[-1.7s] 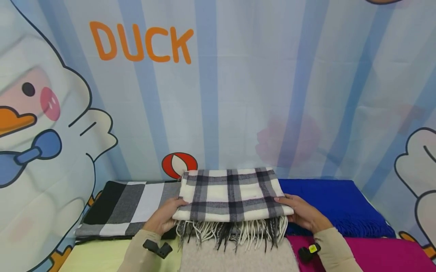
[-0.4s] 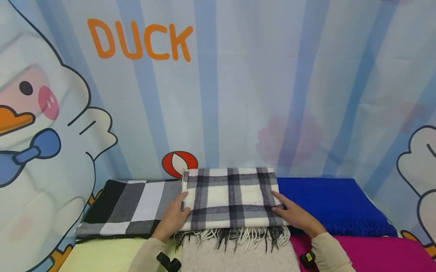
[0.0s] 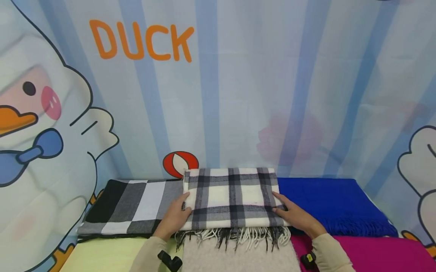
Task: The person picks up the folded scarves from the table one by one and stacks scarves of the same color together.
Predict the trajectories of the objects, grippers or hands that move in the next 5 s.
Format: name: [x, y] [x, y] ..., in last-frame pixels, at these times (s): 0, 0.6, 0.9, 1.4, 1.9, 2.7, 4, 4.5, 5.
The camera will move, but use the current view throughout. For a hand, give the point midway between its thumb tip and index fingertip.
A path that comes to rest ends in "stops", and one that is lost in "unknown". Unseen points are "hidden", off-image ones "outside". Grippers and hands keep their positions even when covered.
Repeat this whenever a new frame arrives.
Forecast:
left hand: [191, 194] [186, 190] [182, 193] [176, 197] [166, 197] [152, 202] [131, 204] [123, 204] [117, 204]
right hand: [267, 195] [270, 195] [277, 197] [283, 197] [284, 194] [273, 192] [252, 191] [246, 192] [243, 192]

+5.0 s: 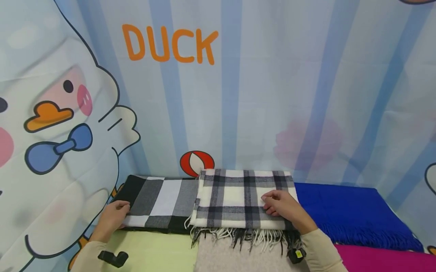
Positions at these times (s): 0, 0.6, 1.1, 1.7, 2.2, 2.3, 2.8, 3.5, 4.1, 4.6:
left hand: [135, 199] [130, 201] [129, 201] [125, 204] [126, 206] [126, 207] [126, 210] [124, 208] [124, 206] [119, 207]

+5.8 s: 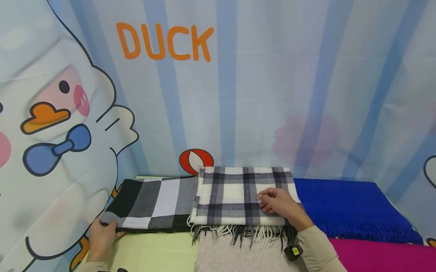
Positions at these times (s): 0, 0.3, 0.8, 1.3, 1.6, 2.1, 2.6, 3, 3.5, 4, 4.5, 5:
black, gray and white block-check scarf: [155, 204] [154, 205] [154, 206] [154, 207] [153, 209] [153, 210] [152, 211] [150, 214] [147, 221] [144, 227] [140, 233] [136, 244]
left hand: [116, 214] [117, 211] [118, 212] [117, 213] [116, 213] [115, 213] [113, 214] [112, 217] [109, 221] [104, 226] [97, 233] [92, 240]
right hand: [255, 192] [254, 192] [252, 191] [250, 191] [246, 191] [237, 192] [219, 196] [202, 202] [191, 207] [185, 224] [188, 227] [187, 232]

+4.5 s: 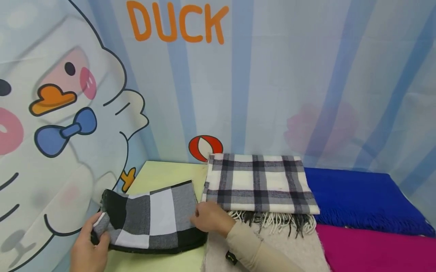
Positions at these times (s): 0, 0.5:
black, gray and white block-check scarf: [151, 218] [147, 229]

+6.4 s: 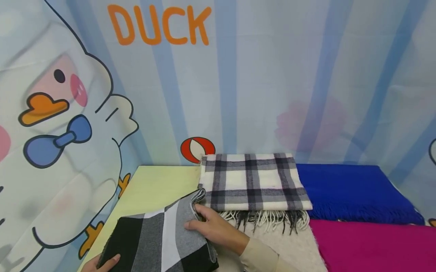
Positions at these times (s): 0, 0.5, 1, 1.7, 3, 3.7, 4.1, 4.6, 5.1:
black, gray and white block-check scarf: [163, 243] [168, 242] [171, 239] [182, 236] [194, 234] [202, 235] [207, 235] [217, 233] [225, 233]
right hand: [187, 213] [193, 207] [202, 204] [217, 202] [231, 200] [240, 202] [245, 203] [255, 204] [264, 204]

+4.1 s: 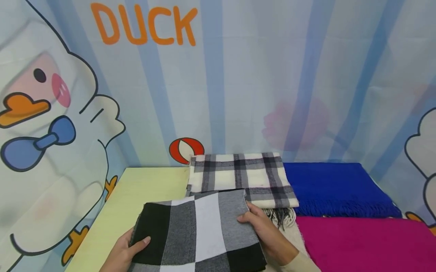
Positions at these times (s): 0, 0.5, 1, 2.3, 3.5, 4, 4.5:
black, gray and white block-check scarf: [196, 235] [206, 233] [214, 233] [231, 235] [236, 237] [238, 234] [241, 234]
left hand: [155, 223] [164, 219] [172, 217] [190, 222] [194, 216] [195, 215] [197, 214]
right hand: [234, 202] [243, 203] [252, 203] [273, 204] [269, 208] [274, 205] [278, 206]

